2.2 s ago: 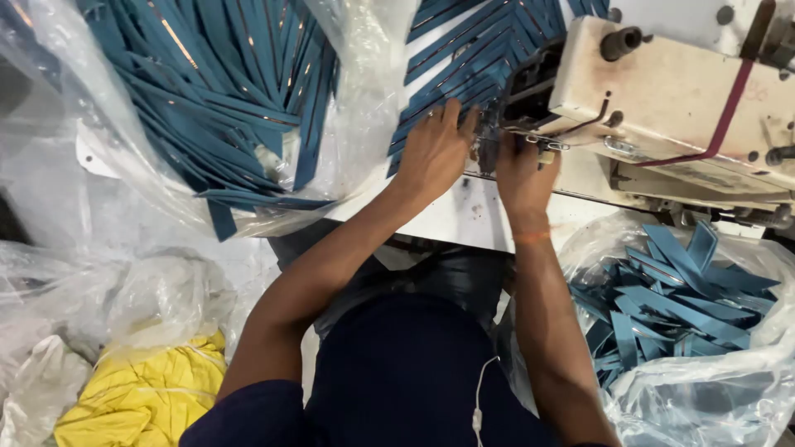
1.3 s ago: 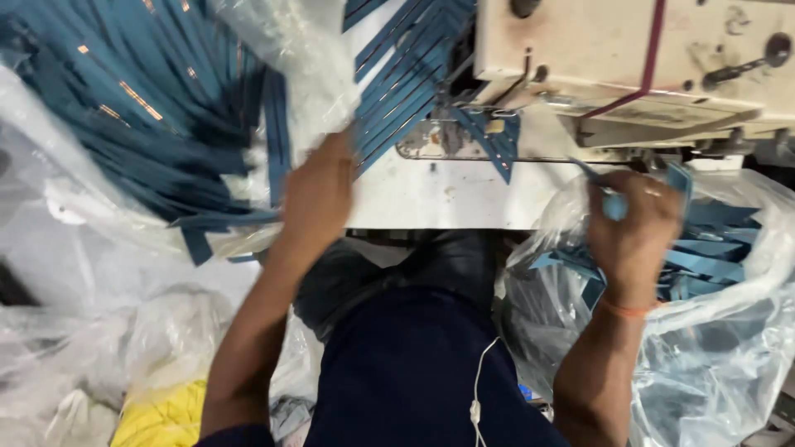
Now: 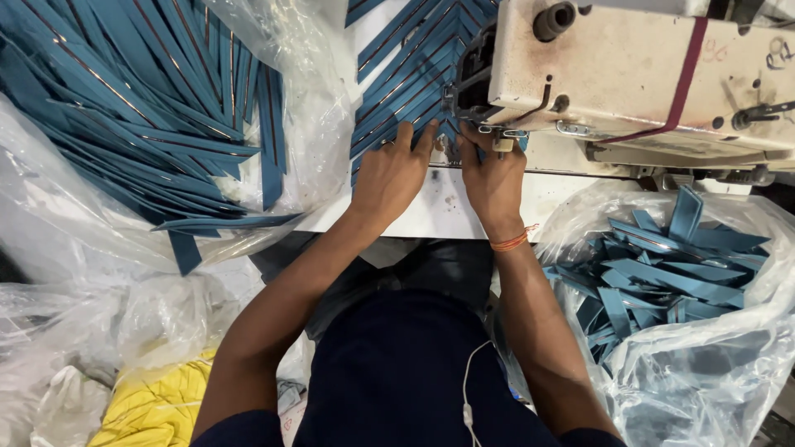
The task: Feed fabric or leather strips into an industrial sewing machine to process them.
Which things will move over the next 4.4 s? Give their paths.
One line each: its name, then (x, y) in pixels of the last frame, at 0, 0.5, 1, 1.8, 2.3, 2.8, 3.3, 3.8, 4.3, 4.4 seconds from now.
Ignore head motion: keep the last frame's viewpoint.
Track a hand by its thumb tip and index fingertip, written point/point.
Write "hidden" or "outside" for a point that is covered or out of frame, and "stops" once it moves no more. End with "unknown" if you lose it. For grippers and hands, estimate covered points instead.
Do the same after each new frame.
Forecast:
chain of sewn teal strips: (429, 56) (426, 44) (435, 29) (426, 50) stops
teal fabric strip: (416, 139) (371, 144) (378, 126) (402, 144) hidden hidden hidden hidden hidden hidden
teal fabric strip: (472, 139) (457, 129) (471, 138) (491, 152) (491, 152) (491, 152) (491, 152) hidden hidden hidden
teal fabric strip: hidden hidden hidden hidden (422, 142) (400, 141) (413, 134) (395, 145) (399, 137) (400, 137)
teal fabric strip: hidden hidden hidden (687, 215) (729, 258) (690, 241) (608, 252) (481, 154) (473, 139) (473, 139)
left hand: (412, 152)/(431, 122) (412, 142)/(428, 109) (411, 133)/(423, 100) (117, 47)/(142, 21) (417, 158)/(421, 130) (416, 147)/(416, 128) (421, 142)/(424, 122) (415, 148)/(425, 126) (417, 146)/(426, 120) (419, 143)/(425, 118)
right hand: (464, 140)/(466, 126) (460, 128)/(461, 121) (464, 130)/(475, 122) (686, 229)/(700, 224) (709, 268)/(761, 280) (698, 272)/(707, 257) (602, 262)/(628, 255) (481, 165)/(485, 145) (464, 152)/(458, 132) (464, 145)/(462, 131)

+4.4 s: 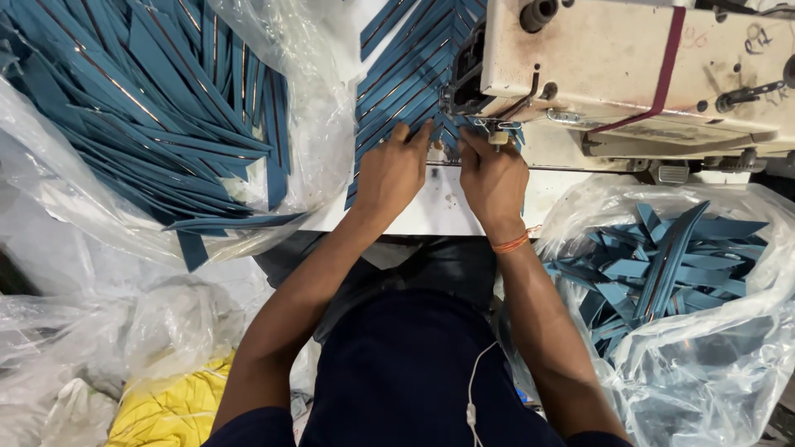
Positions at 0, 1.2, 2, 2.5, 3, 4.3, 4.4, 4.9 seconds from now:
teal fabric strip: (404, 140) (373, 164) (391, 143) (391, 143) hidden hidden hidden hidden
teal fabric strip: (475, 142) (471, 137) (492, 151) (492, 151) (492, 151) (492, 151) (492, 151) hidden
teal fabric strip: hidden hidden hidden (183, 76) (375, 125) (407, 137) (402, 145) (357, 183)
teal fabric strip: hidden hidden hidden (684, 227) (676, 245) (706, 267) (690, 246) (469, 141)
left hand: (422, 145)/(428, 121) (419, 145)/(431, 112) (296, 97)/(280, 76) (197, 74)/(182, 61) (399, 134)/(402, 89) (416, 144)/(422, 127) stops
right hand: (465, 146)/(463, 132) (461, 129)/(465, 126) (602, 204)/(609, 195) (662, 245)/(697, 251) (678, 262)/(701, 249) (695, 284)/(709, 284) (696, 274)/(712, 269) (460, 149)/(463, 139)

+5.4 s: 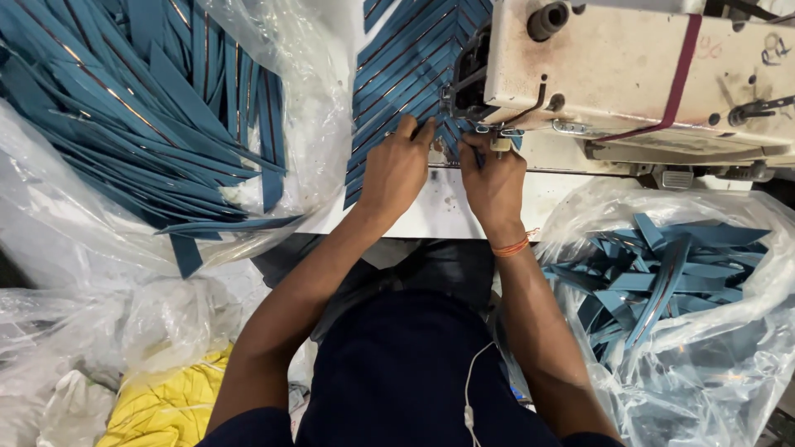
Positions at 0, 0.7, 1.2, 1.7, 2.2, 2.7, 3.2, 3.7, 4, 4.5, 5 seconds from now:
chain of sewn teal strips: (425, 56) (425, 49) (426, 36) (421, 56) (421, 56) (421, 56) (421, 56) (421, 56) (421, 56) (426, 56) (421, 48)
teal fabric strip: (360, 180) (366, 168) (357, 158) (360, 161) hidden hidden hidden hidden hidden hidden hidden
teal fabric strip: (472, 142) (471, 132) (460, 125) (472, 160) (472, 160) (472, 160) hidden hidden hidden hidden hidden
teal fabric strip: hidden hidden hidden (234, 181) (389, 156) (353, 189) (349, 188) (350, 185) (348, 179) (347, 178) (351, 169)
teal fabric strip: hidden hidden hidden hidden (655, 269) (501, 172) (473, 151) (471, 148) (471, 146) (468, 144) (465, 140)
left hand: (419, 149)/(430, 120) (422, 136)/(429, 110) (413, 134)/(415, 112) (239, 188)/(242, 173) (392, 159)/(403, 145) (419, 151)/(415, 139) (424, 151)/(422, 137) (429, 154)/(426, 129) (423, 150)/(425, 125) (421, 145)/(425, 121) (413, 130)/(424, 103)
right hand: (464, 145)/(468, 140) (464, 128)/(466, 123) (468, 136)/(485, 132) (653, 266)/(667, 257) (652, 276)/(663, 272) (483, 176)/(494, 172) (459, 152)/(465, 143) (452, 141)/(458, 139) (454, 139)/(459, 136) (452, 135)/(455, 134) (467, 130)/(469, 124)

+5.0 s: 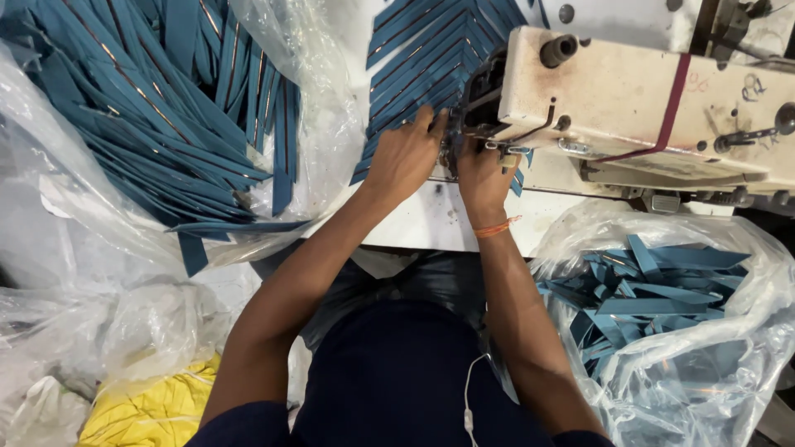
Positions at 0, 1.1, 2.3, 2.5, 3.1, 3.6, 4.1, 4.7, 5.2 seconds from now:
chain of sewn teal strips: (441, 56) (442, 70) (442, 70) (442, 70) (441, 64) (433, 69) (433, 76) stops
teal fabric strip: (365, 168) (412, 138) hidden hidden hidden hidden hidden hidden hidden
teal fabric strip: (478, 147) (503, 175) hidden hidden hidden hidden hidden hidden hidden
teal fabric strip: hidden (312, 145) (367, 190) (364, 186) (365, 174) (415, 134) (395, 161) (395, 161) hidden
teal fabric strip: hidden (645, 257) (479, 156) (476, 155) (464, 149) (494, 170) (491, 176) (491, 176) hidden
teal fabric strip: hidden hidden (306, 151) (306, 151) (306, 151) (306, 151) (298, 186) (294, 141) (359, 190)
teal fabric strip: hidden hidden hidden hidden hidden hidden (619, 262) (535, 201) (471, 166)
left hand: (428, 134)/(440, 109) (294, 155)/(319, 136) (427, 155)/(432, 134) (427, 154)/(432, 132) (425, 146)/(430, 123) (400, 154)/(417, 131) (284, 197)/(312, 173) (332, 182)/(347, 176) (425, 157)/(436, 140)
right hand: (478, 138)/(480, 133) (628, 261)/(652, 252) (465, 157)/(471, 150) (466, 155)/(470, 149) (464, 143)/(466, 139) (512, 166)/(523, 158) (611, 271)/(621, 259) (540, 220)/(547, 200) (465, 173)/(471, 156)

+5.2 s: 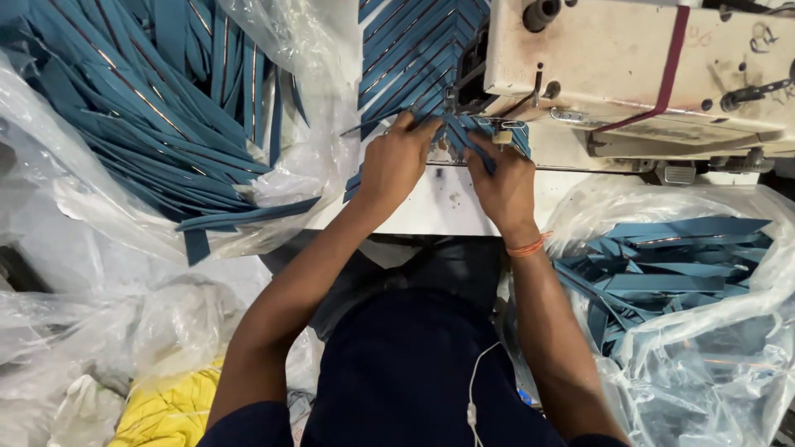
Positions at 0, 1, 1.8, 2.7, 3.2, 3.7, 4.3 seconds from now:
teal fabric strip: (363, 178) (376, 164) (388, 136) hidden hidden hidden hidden
teal fabric strip: (475, 147) (478, 133) (503, 145) hidden hidden hidden hidden
teal fabric strip: hidden hidden (243, 55) (364, 179) (372, 180) (377, 170) (385, 145)
teal fabric strip: hidden hidden (600, 278) (474, 142) (478, 137) (476, 128) (488, 148)
left hand: (426, 140)/(436, 122) (432, 119)/(430, 114) (282, 81)/(266, 52) (423, 149)/(434, 129) (427, 146)/(438, 120) (430, 128)/(431, 113) (263, 85)/(239, 51)
right hand: (467, 153)/(473, 135) (464, 131)/(471, 120) (597, 288)/(609, 272) (466, 143)/(473, 137) (463, 136)/(469, 131) (463, 122)/(468, 118) (632, 237)/(649, 232)

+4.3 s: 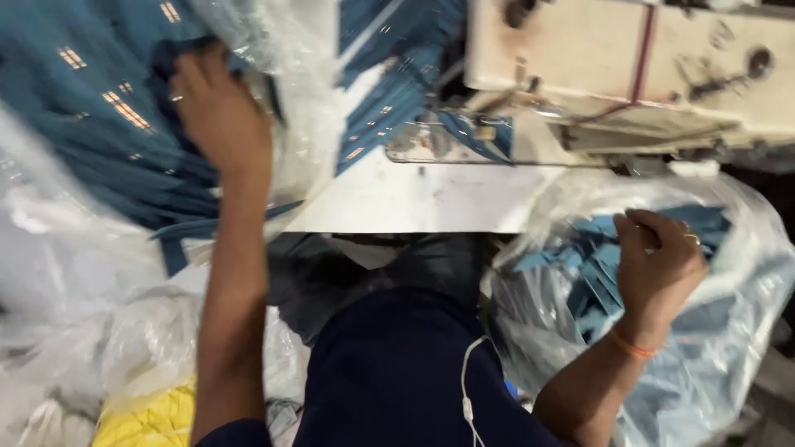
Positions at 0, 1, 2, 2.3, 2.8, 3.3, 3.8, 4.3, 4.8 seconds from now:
chain of sewn teal strips: (404, 50) (404, 50) (429, 39) (430, 39) (435, 50) stops
teal fabric strip: (199, 56) (360, 165) (366, 164) (376, 110) (395, 148) (395, 148) (395, 148) hidden hidden
teal fabric strip: (640, 233) (466, 138) (466, 128) (472, 137) (482, 151) (482, 151) (482, 151) hidden hidden
teal fabric strip: hidden hidden hidden hidden hidden (217, 108) (335, 202) (368, 174) (375, 173)
teal fabric strip: hidden hidden hidden hidden (634, 265) (654, 228) (499, 189) (472, 144) (471, 136)
left hand: (246, 82)/(221, 46) (411, 144)/(423, 111) (413, 130)/(423, 97) (413, 115)/(416, 104) (270, 65)/(241, 22) (252, 138)/(228, 106) (369, 218)/(366, 202) (425, 138)/(426, 128) (424, 137)/(423, 127)
right hand: (616, 222)/(631, 216) (455, 139)/(461, 131) (456, 118)/(461, 116) (460, 121)/(465, 116) (621, 274)/(640, 253) (648, 233)/(647, 223) (499, 215)/(511, 182) (466, 152)/(474, 142) (457, 134)/(465, 128)

